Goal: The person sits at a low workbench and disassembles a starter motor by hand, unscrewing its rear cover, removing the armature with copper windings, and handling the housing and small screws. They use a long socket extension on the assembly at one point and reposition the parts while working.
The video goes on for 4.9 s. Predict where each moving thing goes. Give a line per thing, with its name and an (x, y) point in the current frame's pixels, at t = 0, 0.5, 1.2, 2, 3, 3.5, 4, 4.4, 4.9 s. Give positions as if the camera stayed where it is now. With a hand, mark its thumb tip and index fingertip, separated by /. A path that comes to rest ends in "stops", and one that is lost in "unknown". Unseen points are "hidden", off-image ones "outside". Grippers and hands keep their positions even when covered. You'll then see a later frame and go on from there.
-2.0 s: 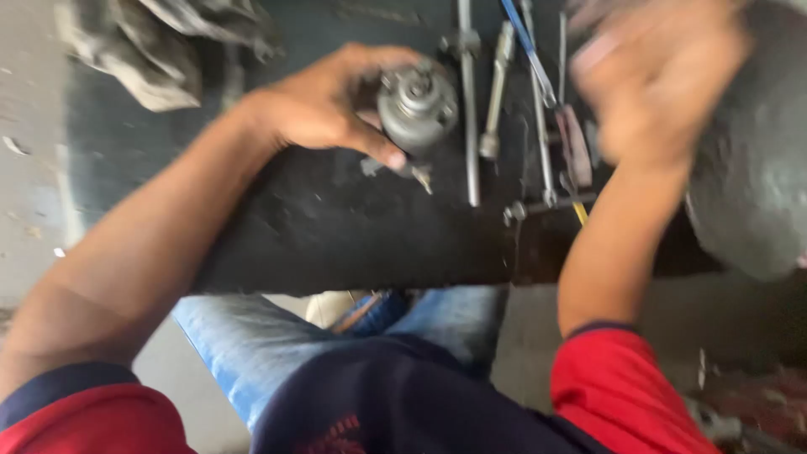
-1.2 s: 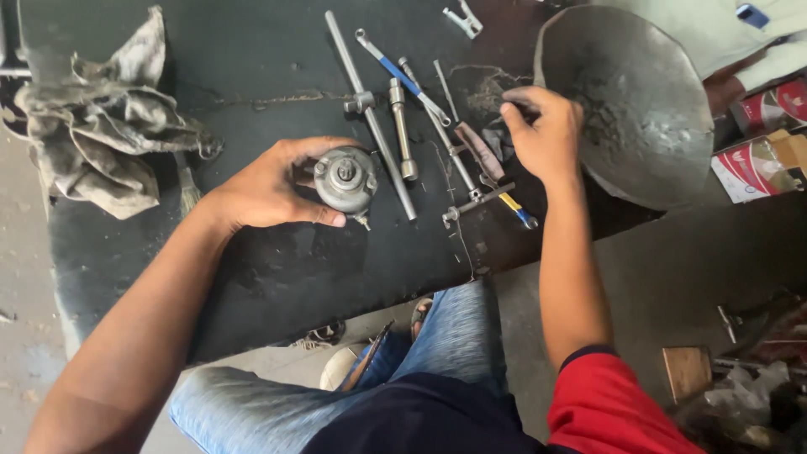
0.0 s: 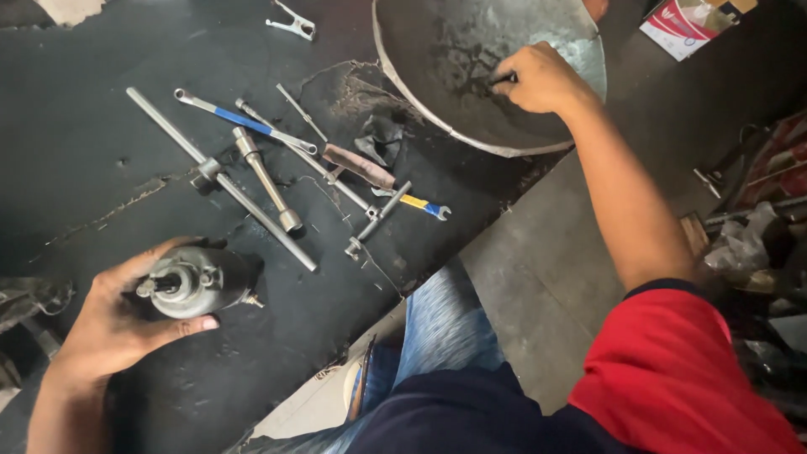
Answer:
grey metal starter motor: (192, 282) (193, 289) (205, 271) (215, 274) (237, 303) (214, 302) (187, 283) (186, 280) (160, 298)
dirty grey rag: (23, 315) (23, 315) (23, 315) (23, 315) outside outside (55, 105) stops
large shallow metal bowl: (489, 57) (489, 57) (489, 57) (489, 57) (489, 57) (489, 57) (489, 57) (489, 57) (631, 78)
folded brown sandpaper strip: (359, 165) (359, 165) (350, 145) hidden hidden (339, 139) stops
left hand: (211, 326)/(198, 247) (211, 331)/(203, 251) (227, 318)/(210, 234) (231, 320)/(217, 234) (238, 342)/(227, 263) (218, 343)/(202, 262) (207, 328)/(187, 242) (208, 325)/(182, 244) (187, 342)/(171, 261)
right hand: (499, 87)/(498, 73) (490, 96)/(492, 82) (367, 162)/(370, 134) (315, 122)/(328, 106) (21, 321)/outside unknown

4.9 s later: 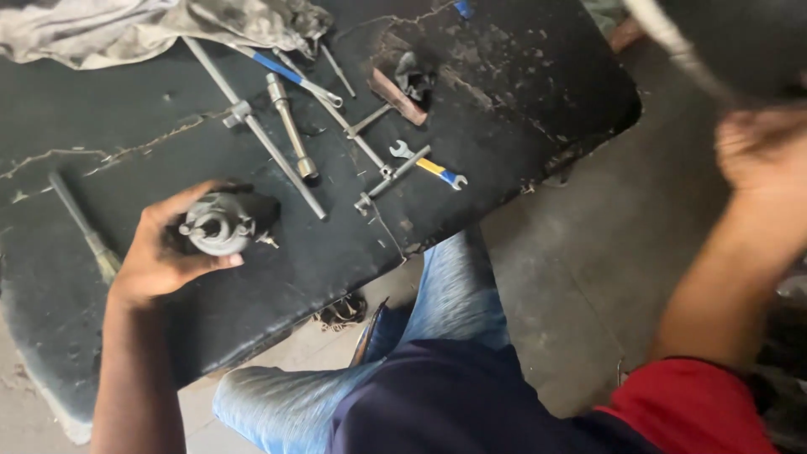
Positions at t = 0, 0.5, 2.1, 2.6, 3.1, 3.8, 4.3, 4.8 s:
dirty grey rag: (151, 25) (151, 25) hidden hidden (62, 154) (88, 162) stops
large shallow metal bowl: (731, 44) (651, 28) hidden (505, 32) stops
left hand: (240, 267)/(233, 193) (239, 264)/(227, 192) (234, 269)/(227, 186) (230, 277)/(224, 191) (237, 278)/(234, 197) (235, 268)/(226, 185) (247, 261)/(228, 180) (248, 253)/(225, 176)
right hand: (785, 101)/(766, 102) (778, 93)/(749, 75) unknown

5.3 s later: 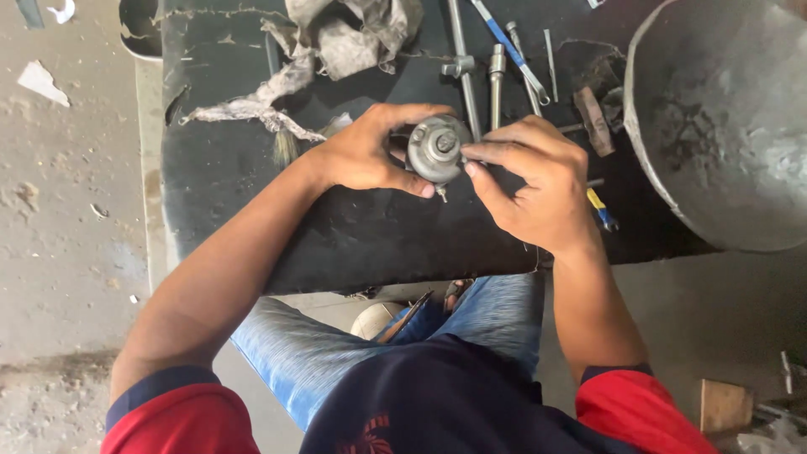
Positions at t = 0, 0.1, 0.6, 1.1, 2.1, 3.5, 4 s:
grey metal starter motor: (438, 149) (439, 150) (442, 150) (442, 151) (440, 144) (451, 116) (450, 146)
left hand: (430, 195)/(456, 115) (430, 196)/(455, 113) (432, 196)/(460, 114) (431, 195)/(461, 114) (431, 189)/(459, 105) (430, 150)/(433, 93) (435, 189)/(440, 93)
right hand: (471, 165)/(471, 148) (467, 164)/(472, 150) (462, 165)/(480, 156) (452, 176)/(487, 144) (462, 172)/(486, 140) (463, 150)/(486, 75) (435, 190)/(469, 100)

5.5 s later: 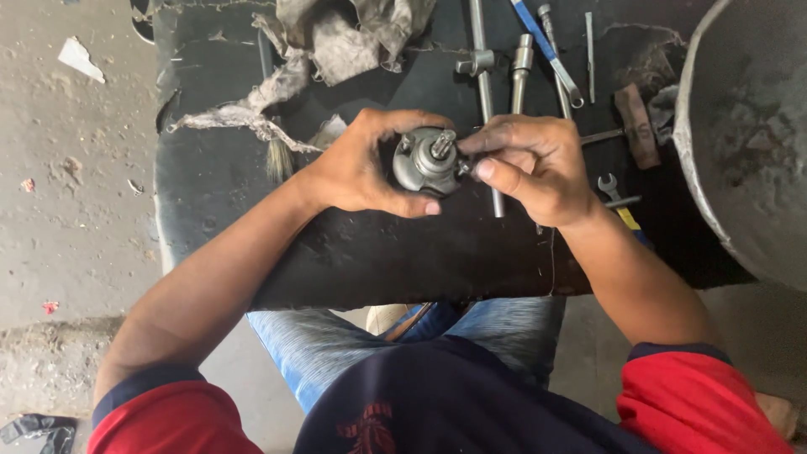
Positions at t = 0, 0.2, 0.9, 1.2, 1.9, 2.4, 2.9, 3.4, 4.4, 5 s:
grey metal starter motor: (427, 161) (427, 161) (400, 181) (387, 173) (406, 128) (405, 152) (402, 146) (397, 139) (396, 136) (413, 161)
left hand: (432, 212)/(450, 133) (432, 211)/(451, 132) (370, 185)/(445, 157) (374, 164)/(439, 127) (359, 108)/(403, 51) (372, 205)/(406, 99) (407, 197)/(410, 94) (372, 187)/(407, 96) (429, 194)/(412, 97) (429, 229)/(437, 137)
right hand: (484, 168)/(468, 146) (473, 173)/(475, 163) (453, 189)/(451, 164) (451, 175)/(454, 111) (409, 219)/(445, 123) (416, 248)/(455, 136) (429, 247)/(449, 143) (424, 245)/(447, 135) (512, 127)/(509, 86) (402, 207)/(386, 191)

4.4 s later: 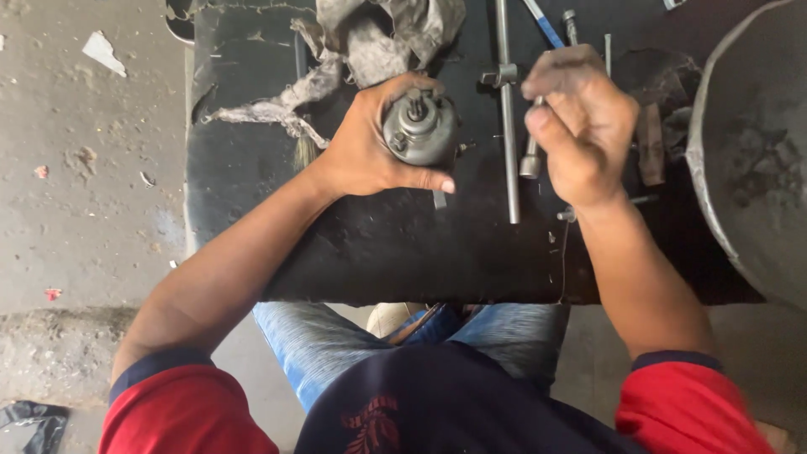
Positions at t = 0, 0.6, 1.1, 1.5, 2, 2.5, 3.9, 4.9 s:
grey metal starter motor: (421, 127) (435, 151) (426, 152) (418, 153) (424, 151) (416, 154) (417, 153) (413, 130)
left hand: (448, 184)/(439, 93) (445, 218)/(461, 130) (437, 196)/(446, 127) (434, 215)/(441, 124) (430, 200)/(446, 123) (423, 196)/(435, 133) (421, 202)/(427, 125) (425, 129)/(427, 93)
right hand: (533, 123)/(532, 87) (423, 192)/(410, 174) (380, 190)/(403, 149) (395, 176)/(410, 162) (428, 183)/(402, 184) (414, 193)/(404, 183) (445, 135)/(443, 121) (468, 123)/(452, 103)

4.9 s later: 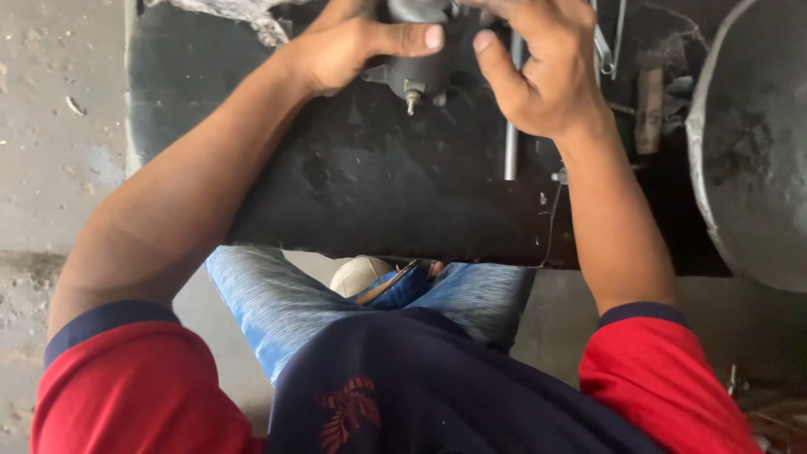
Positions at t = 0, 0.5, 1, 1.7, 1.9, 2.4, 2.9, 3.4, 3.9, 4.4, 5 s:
grey metal starter motor: (417, 50) (431, 57) (430, 55) (468, 62) (468, 66) (458, 55) (462, 57) (459, 48) (458, 49) (456, 55) (428, 55)
left hand: (435, 45)/(436, 8) (437, 85)/(454, 9) (462, 109)/(443, 1) (449, 124)/(459, 11) (434, 127)/(466, 29) (406, 104)/(454, 19) (432, 137)/outside (447, 128)/outside (444, 127)/outside (443, 137)/outside (441, 40)/(441, 1)
right hand: (488, 38)/(473, 10) (494, 51)/(472, 34) (472, 40)/(480, 33) (529, 37)/(526, 13) (528, 48)/(530, 32) (534, 32)/(531, 29) (518, 27)/(519, 15) (484, 51)/outside (480, 54)/outside (473, 79)/(474, 7) (492, 43)/(486, 17)

